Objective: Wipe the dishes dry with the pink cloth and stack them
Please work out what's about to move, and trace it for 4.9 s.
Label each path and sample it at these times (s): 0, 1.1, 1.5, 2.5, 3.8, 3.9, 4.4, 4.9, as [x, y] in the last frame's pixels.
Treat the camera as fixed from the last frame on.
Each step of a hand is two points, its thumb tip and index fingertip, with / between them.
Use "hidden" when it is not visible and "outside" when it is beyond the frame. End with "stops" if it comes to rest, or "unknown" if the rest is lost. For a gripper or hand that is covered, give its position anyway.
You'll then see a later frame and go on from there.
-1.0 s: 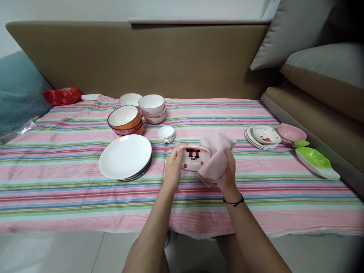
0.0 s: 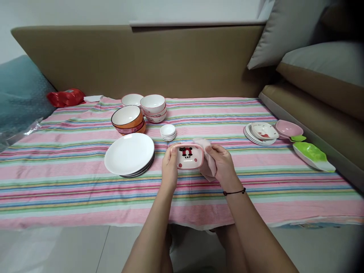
small square pink cat dish: [188, 156] [183, 162] [184, 165] outside [217, 257] [219, 253] [224, 266] [231, 246]
pink cloth: [208, 161] [200, 154] [199, 159] [242, 266] [238, 235] [240, 232] [220, 208] [236, 211]
left hand: [176, 147]/[181, 146] [170, 154]/[175, 159] [173, 154]/[178, 159] [165, 270]/[179, 239] [198, 237]/[205, 237] [201, 228]/[209, 231] [216, 213]/[211, 238] [210, 200]/[206, 228]
right hand: [205, 147]/[207, 148] [192, 163]/[195, 166] [194, 154]/[194, 156] outside [247, 257]/[240, 253] [246, 247]/[240, 248] [229, 223]/[224, 228] [245, 218]/[238, 215]

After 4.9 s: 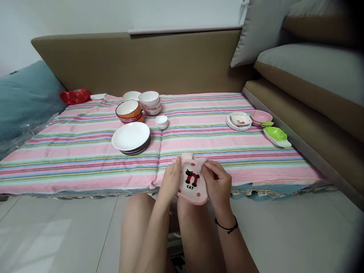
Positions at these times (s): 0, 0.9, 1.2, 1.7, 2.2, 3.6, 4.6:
small square pink cat dish: [192, 181] [173, 134] [171, 133] [169, 135] [172, 132] [159, 133] [174, 143]
pink cloth: [198, 163] [186, 148] [176, 153] [178, 145] [176, 151] [165, 145] [176, 163]
left hand: [181, 156]/[179, 174] [159, 124]/[168, 131] [158, 127]/[167, 130] [155, 128]/[164, 132] [162, 129]/[168, 130] unknown
right hand: [203, 167]/[199, 165] [192, 125]/[190, 123] [173, 141]/[168, 141] [167, 154]/[163, 148] [176, 144]/[168, 142] [163, 150]/[159, 144] [171, 148]/[168, 148]

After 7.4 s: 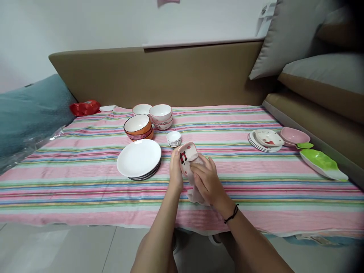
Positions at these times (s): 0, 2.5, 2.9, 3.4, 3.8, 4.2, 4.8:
small square pink cat dish: [188, 156] [187, 152] [193, 155] [195, 155] [186, 154] [192, 152] hidden
pink cloth: [195, 185] [188, 174] [190, 173] [191, 171] [189, 177] [195, 170] [191, 178]
left hand: [177, 150]/[184, 146] [175, 147]/[188, 146] [180, 148]/[192, 147] [184, 148]/[195, 147] [173, 147]/[185, 146] [186, 149]/[195, 144] unknown
right hand: [196, 174]/[187, 170] [186, 172]/[178, 166] [185, 174]/[180, 162] [182, 180]/[181, 160] [182, 181]/[179, 174] [186, 175]/[187, 156] [190, 174]/[187, 174]

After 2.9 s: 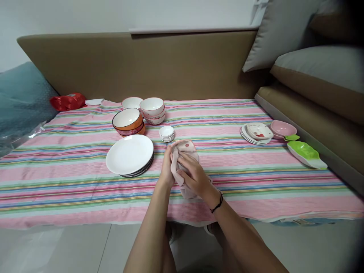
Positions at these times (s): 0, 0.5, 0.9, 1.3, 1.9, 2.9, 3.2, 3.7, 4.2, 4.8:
small square pink cat dish: [185, 150] [187, 150] [178, 149] [184, 147] hidden [181, 151] [184, 146] [178, 153] [182, 147] [178, 150]
pink cloth: [182, 168] [183, 167] [181, 172] [188, 165] [183, 174] [189, 185] [187, 177] [190, 180] [185, 177] [180, 174]
right hand: [177, 169]/[171, 158] [173, 176]/[173, 156] [174, 177]/[171, 170] [177, 171]/[179, 151] [182, 169]/[179, 169] [182, 162]/[175, 159] [187, 164]/[181, 162] [190, 165]/[185, 171] [187, 169]/[181, 172] [181, 175]/[172, 169]

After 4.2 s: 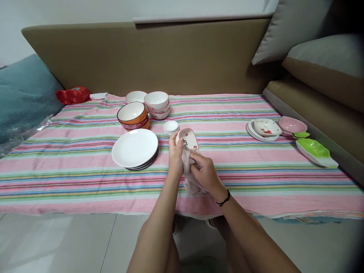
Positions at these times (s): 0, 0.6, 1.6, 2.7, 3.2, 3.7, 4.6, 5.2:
small square pink cat dish: [187, 142] [183, 144] [188, 147] [187, 142] [183, 146] [180, 145] [181, 146] [187, 146]
pink cloth: [189, 171] [185, 168] [187, 170] [190, 168] [186, 166] [185, 164] [191, 158] [187, 167]
left hand: [180, 138]/[180, 133] [174, 138]/[177, 135] [178, 140]/[181, 136] [187, 145]/[183, 133] [173, 139]/[179, 134] [174, 142]/[176, 137] [174, 143]/[175, 136] [178, 141]/[181, 136]
right hand: [192, 163]/[186, 167] [186, 169]/[177, 163] [188, 169]/[181, 169] [193, 163]/[182, 154] [188, 164]/[178, 157] [183, 168]/[175, 160] [188, 161]/[181, 159] [191, 163]/[184, 165]

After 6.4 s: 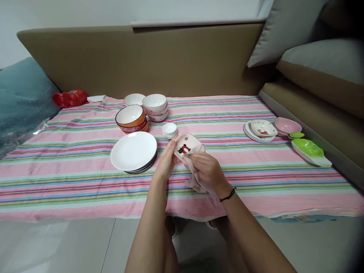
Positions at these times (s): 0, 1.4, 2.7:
pink cloth: [195, 173] [191, 160] [190, 162]
right hand: [195, 163]/[187, 167] [188, 165]/[180, 155] [187, 164]/[181, 154]

